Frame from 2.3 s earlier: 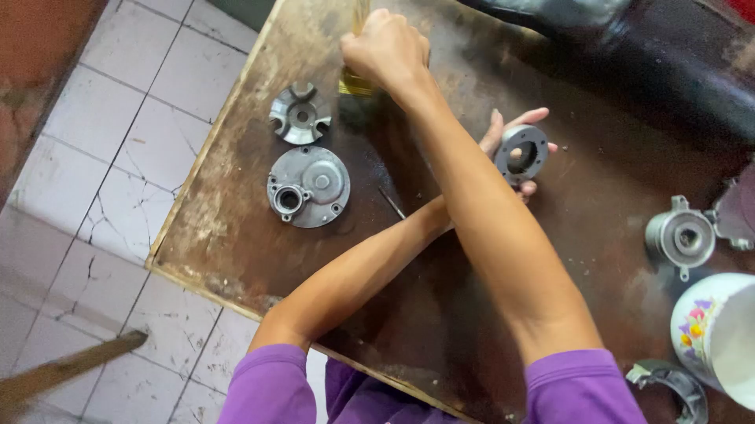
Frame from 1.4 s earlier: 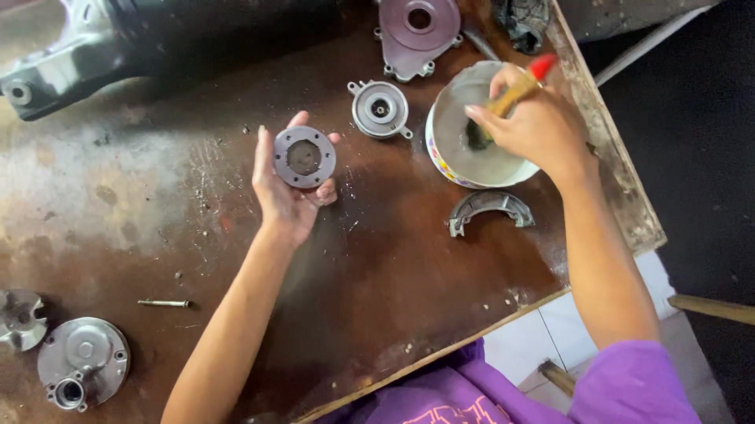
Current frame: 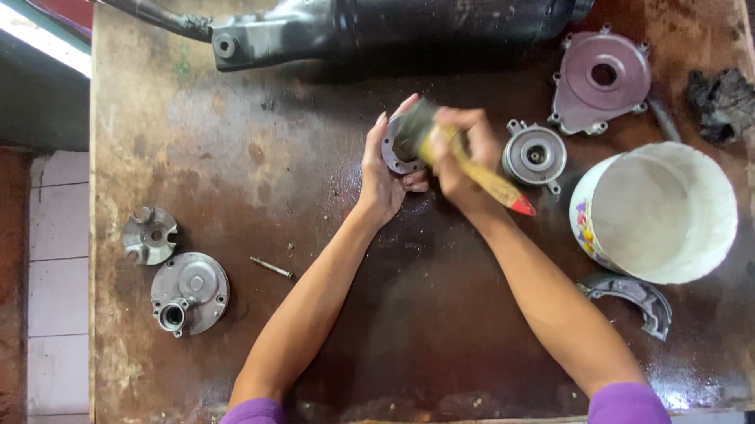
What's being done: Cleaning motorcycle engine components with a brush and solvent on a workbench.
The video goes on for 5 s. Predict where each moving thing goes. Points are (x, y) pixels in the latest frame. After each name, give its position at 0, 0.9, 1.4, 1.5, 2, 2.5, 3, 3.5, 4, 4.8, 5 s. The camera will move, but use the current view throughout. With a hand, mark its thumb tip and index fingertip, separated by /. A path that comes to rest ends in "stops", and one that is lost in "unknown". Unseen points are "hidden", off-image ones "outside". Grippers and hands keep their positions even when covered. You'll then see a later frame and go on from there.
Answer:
round metal clutch disc with holes: (406, 147) (410, 146) (397, 134) (395, 133) (400, 135) (402, 132) (403, 140) (402, 138) (402, 136) (403, 143) (400, 144)
yellow paintbrush with red tip: (465, 164) (470, 152) (478, 158) (475, 170) (476, 154) (465, 160) (459, 184) (465, 176) (457, 174) (464, 157) (455, 174)
left hand: (380, 115)/(417, 96) (384, 129)/(417, 148) (363, 105)/(404, 85) (355, 105)/(398, 84) (370, 109)/(408, 87) (375, 105)/(410, 86) (372, 109)/(408, 91) (370, 108)/(409, 92) (371, 106)/(409, 89) (375, 111)/(414, 95) (373, 113)/(410, 97)
right hand: (438, 137)/(441, 123) (449, 125)/(447, 110) (450, 132)/(449, 122) (440, 144)/(437, 137) (453, 122)/(446, 114) (435, 130)/(434, 113) (432, 147)/(428, 138) (425, 153)/(418, 149) (418, 153)/(414, 148) (442, 130)/(440, 110) (427, 146)/(425, 129)

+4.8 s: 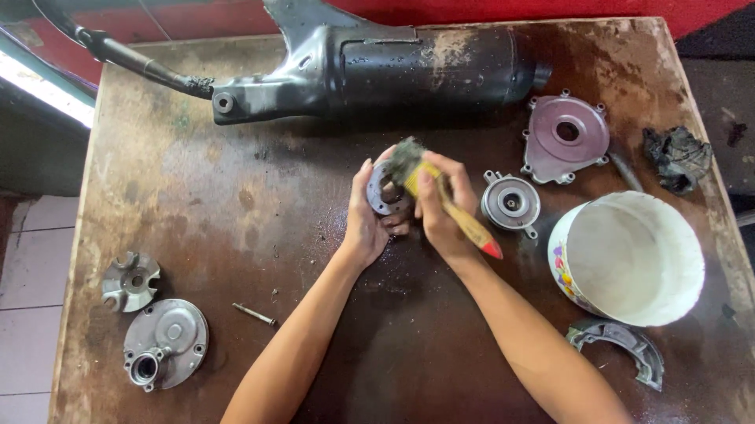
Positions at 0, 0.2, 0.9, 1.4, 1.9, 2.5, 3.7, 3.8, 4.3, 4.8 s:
yellow paintbrush with red tip: (444, 201) (437, 216) (436, 218) (438, 219) (454, 203) (438, 222) (441, 216) (454, 200) (452, 205) (444, 218)
right hand: (424, 178)/(421, 161) (411, 192)/(409, 177) (402, 198)/(401, 182) (407, 194)/(405, 187) (429, 176)/(424, 174) (405, 198)/(400, 189) (406, 194)/(404, 189) (431, 172)/(428, 169) (426, 177)/(427, 173) (413, 193)/(417, 192)

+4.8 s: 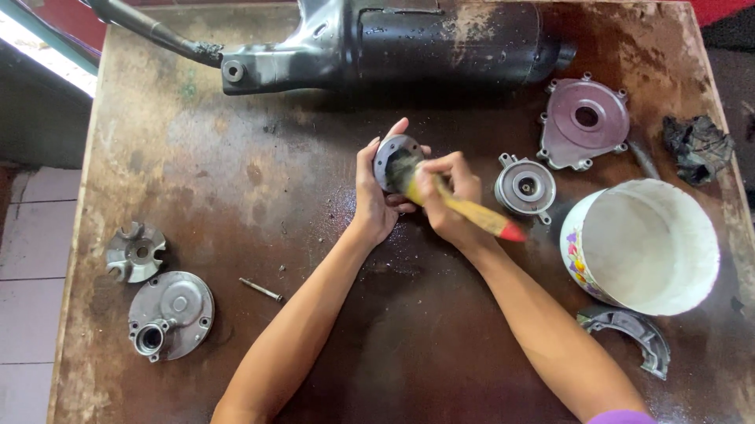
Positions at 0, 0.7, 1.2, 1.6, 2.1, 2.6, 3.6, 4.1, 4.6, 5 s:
yellow paintbrush with red tip: (454, 203) (479, 205) (465, 195) (441, 199) (442, 199) (464, 187) (461, 177) (459, 183) (467, 180) (447, 202)
left hand: (371, 138)/(404, 119) (379, 140)/(400, 147) (394, 147)/(388, 122) (360, 134)/(394, 118) (369, 136)/(402, 118) (367, 134)/(401, 116) (377, 141)/(409, 125) (381, 140)/(411, 125) (380, 144)/(412, 127) (375, 144)/(406, 123)
right hand: (424, 176)/(428, 175) (457, 177)/(465, 172) (446, 166)/(454, 164) (405, 181)/(410, 175) (407, 181)/(407, 172) (439, 162)/(438, 159) (440, 151)/(438, 141) (431, 156)/(438, 142) (441, 151)/(448, 139) (404, 186)/(411, 171)

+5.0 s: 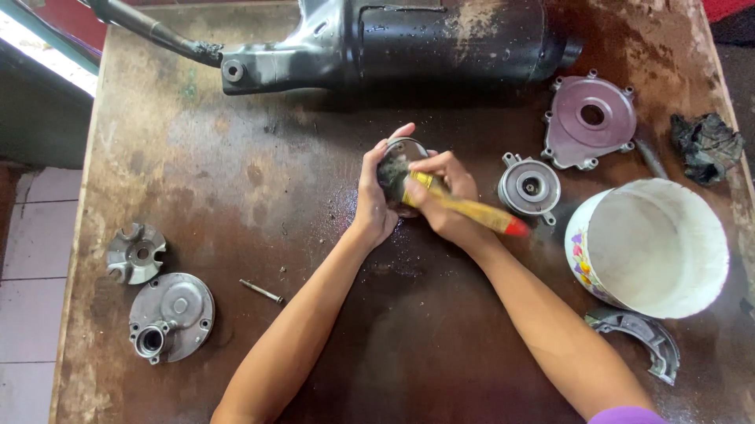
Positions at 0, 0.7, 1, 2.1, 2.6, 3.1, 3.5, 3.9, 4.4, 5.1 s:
yellow paintbrush with red tip: (452, 201) (466, 196) (461, 201) (467, 187) (469, 190) (457, 204) (465, 181) (466, 195) (468, 184) (465, 187)
left hand: (380, 143)/(411, 123) (359, 137)/(395, 120) (367, 138)/(402, 122) (378, 142)/(412, 125) (379, 140)/(411, 124) (381, 144)/(412, 127) (378, 140)/(409, 127) (357, 136)/(396, 119) (360, 139)/(397, 122) (377, 141)/(412, 123)
right hand: (409, 186)/(416, 171) (426, 175)/(431, 163) (420, 182)/(424, 177) (440, 159)/(442, 148) (435, 164)/(438, 155) (424, 179)/(428, 172) (437, 156)/(439, 150) (434, 165)/(437, 161) (444, 154)/(445, 148) (436, 156)/(441, 147)

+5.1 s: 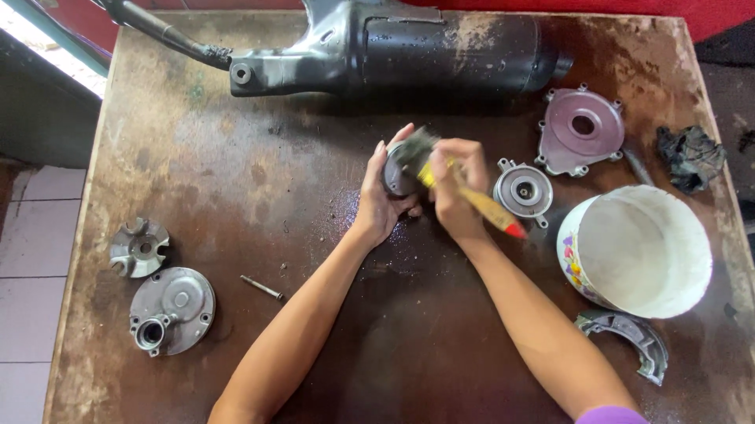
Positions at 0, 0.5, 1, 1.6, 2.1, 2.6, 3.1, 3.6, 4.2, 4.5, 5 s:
yellow paintbrush with red tip: (462, 190) (462, 187) (463, 188) (458, 206) (456, 211) (458, 215) (458, 217) (462, 213) (471, 193) (498, 210) (656, 237)
left hand: (378, 144)/(411, 127) (386, 148)/(410, 127) (392, 152)/(413, 127) (383, 150)/(407, 128) (373, 144)/(407, 132) (374, 145)/(409, 133) (375, 148)/(409, 136) (380, 147)/(413, 137) (379, 144)/(413, 132) (381, 147)/(419, 142) (385, 141)/(421, 137)
right hand: (435, 159)/(440, 151) (441, 159)/(444, 149) (443, 158)/(445, 148) (425, 182)/(429, 174) (417, 189)/(419, 179) (420, 190)/(423, 183) (418, 195)/(422, 191) (426, 192)/(428, 189) (449, 160)/(450, 156) (470, 179)/(472, 172) (638, 225)/(641, 227)

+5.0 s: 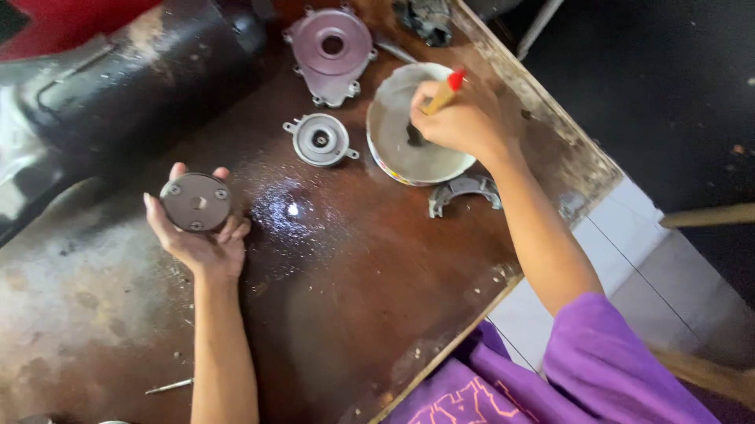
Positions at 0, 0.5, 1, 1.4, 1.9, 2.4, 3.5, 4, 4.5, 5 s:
round metal clutch disc with holes: (197, 203) (199, 212) (167, 221) (193, 214) (194, 215) (187, 212) (199, 217) (201, 219) (199, 218) (206, 217)
yellow paintbrush with red tip: (434, 107) (227, 183) (253, 199) (258, 195) (253, 195) (250, 190) (264, 218) (265, 221) (264, 213) (267, 219)
left hand: (143, 199)/(182, 165) (146, 211)/(180, 172) (124, 213)/(137, 178) (146, 218)/(175, 179) (148, 217)/(180, 179) (139, 217)/(170, 176) (146, 215)/(182, 179) (148, 218)/(181, 179) (144, 216)/(180, 176) (156, 217)/(187, 182)
right hand: (415, 108)/(420, 107) (179, 195)/(179, 182) (207, 199)/(207, 189) (210, 194)/(206, 187) (207, 197)/(207, 194) (207, 198)/(212, 196) (217, 209)/(222, 204) (220, 213)/(222, 209) (220, 204)/(222, 199) (218, 211)/(221, 205)

